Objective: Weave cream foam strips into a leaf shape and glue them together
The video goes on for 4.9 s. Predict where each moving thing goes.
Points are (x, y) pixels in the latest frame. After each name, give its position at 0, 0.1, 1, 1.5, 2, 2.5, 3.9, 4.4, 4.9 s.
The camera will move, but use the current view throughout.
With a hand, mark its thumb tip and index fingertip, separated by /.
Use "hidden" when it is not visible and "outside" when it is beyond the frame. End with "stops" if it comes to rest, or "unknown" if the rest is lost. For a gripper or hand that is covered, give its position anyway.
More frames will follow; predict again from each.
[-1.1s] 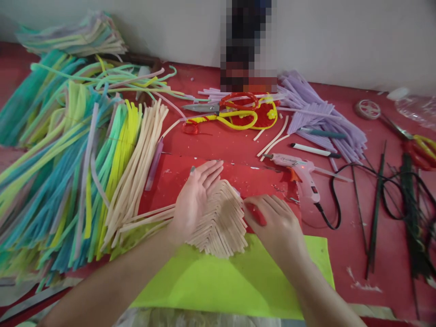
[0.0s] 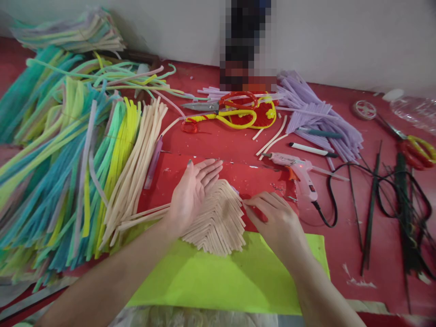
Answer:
left hand: (192, 159)/(216, 161) (192, 160)/(216, 161) (221, 185)/(227, 179) (221, 184)/(226, 183) (222, 186)/(223, 183) (223, 186)/(225, 187) (222, 186)/(225, 184) (224, 206)/(227, 185) (234, 222)/(226, 192)

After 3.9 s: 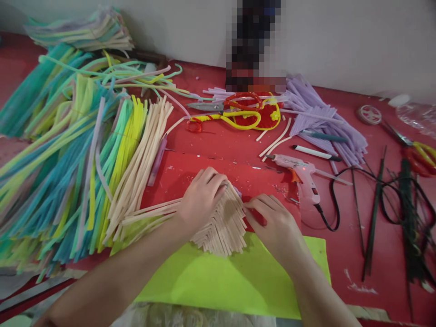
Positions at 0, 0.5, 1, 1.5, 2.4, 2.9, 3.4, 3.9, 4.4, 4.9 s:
left hand: (225, 185)/(227, 184) (227, 205)/(230, 184) (235, 222)/(229, 191) (236, 220)/(230, 189) (244, 245)/(239, 198) (240, 230)/(228, 189) (240, 225)/(229, 188) (239, 225)/(231, 190) stops

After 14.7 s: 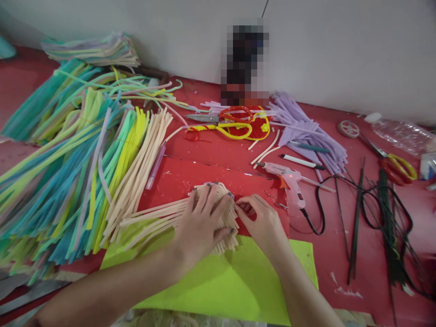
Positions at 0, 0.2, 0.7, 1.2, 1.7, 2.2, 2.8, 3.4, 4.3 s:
woven cream strip leaf: (210, 218) (210, 218) (210, 218) (210, 218) (210, 217) (210, 217) (210, 217) (207, 220) (207, 226)
left hand: (231, 227)/(228, 196) (230, 226)/(228, 196) (231, 225)/(229, 196) (231, 226)/(228, 195) (231, 226)/(228, 195) (231, 227)/(226, 194) (232, 227)/(223, 193) (226, 213)/(225, 213) (231, 222)/(226, 223)
right hand: (240, 206)/(237, 208) (240, 207)/(238, 210) (241, 207)/(238, 212) (242, 205)/(238, 209) (240, 204)/(231, 204) (240, 204)/(231, 204) (241, 202)/(234, 200) (238, 190)/(233, 186) (218, 193)/(220, 179)

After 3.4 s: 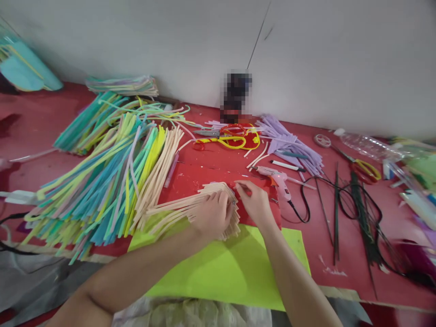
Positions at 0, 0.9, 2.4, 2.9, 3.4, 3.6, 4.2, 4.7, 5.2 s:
woven cream strip leaf: (215, 211) (215, 214) (246, 172) (245, 170) (234, 157) (229, 162) (254, 157) stops
left hand: (230, 204)/(228, 204) (235, 207)/(230, 208) (197, 178)/(191, 170) (177, 162)/(175, 163) (210, 159)/(219, 159) (214, 166)/(212, 158) (234, 181)/(230, 177) (232, 180)/(225, 180) (234, 181)/(226, 181)
right hand: (238, 185)/(234, 184) (223, 188)/(224, 179) (265, 169)/(258, 164) (264, 169)/(259, 164) (245, 176)/(250, 166) (242, 177)/(240, 169) (257, 171)/(257, 161) (246, 175)/(247, 167) (244, 176)/(245, 167)

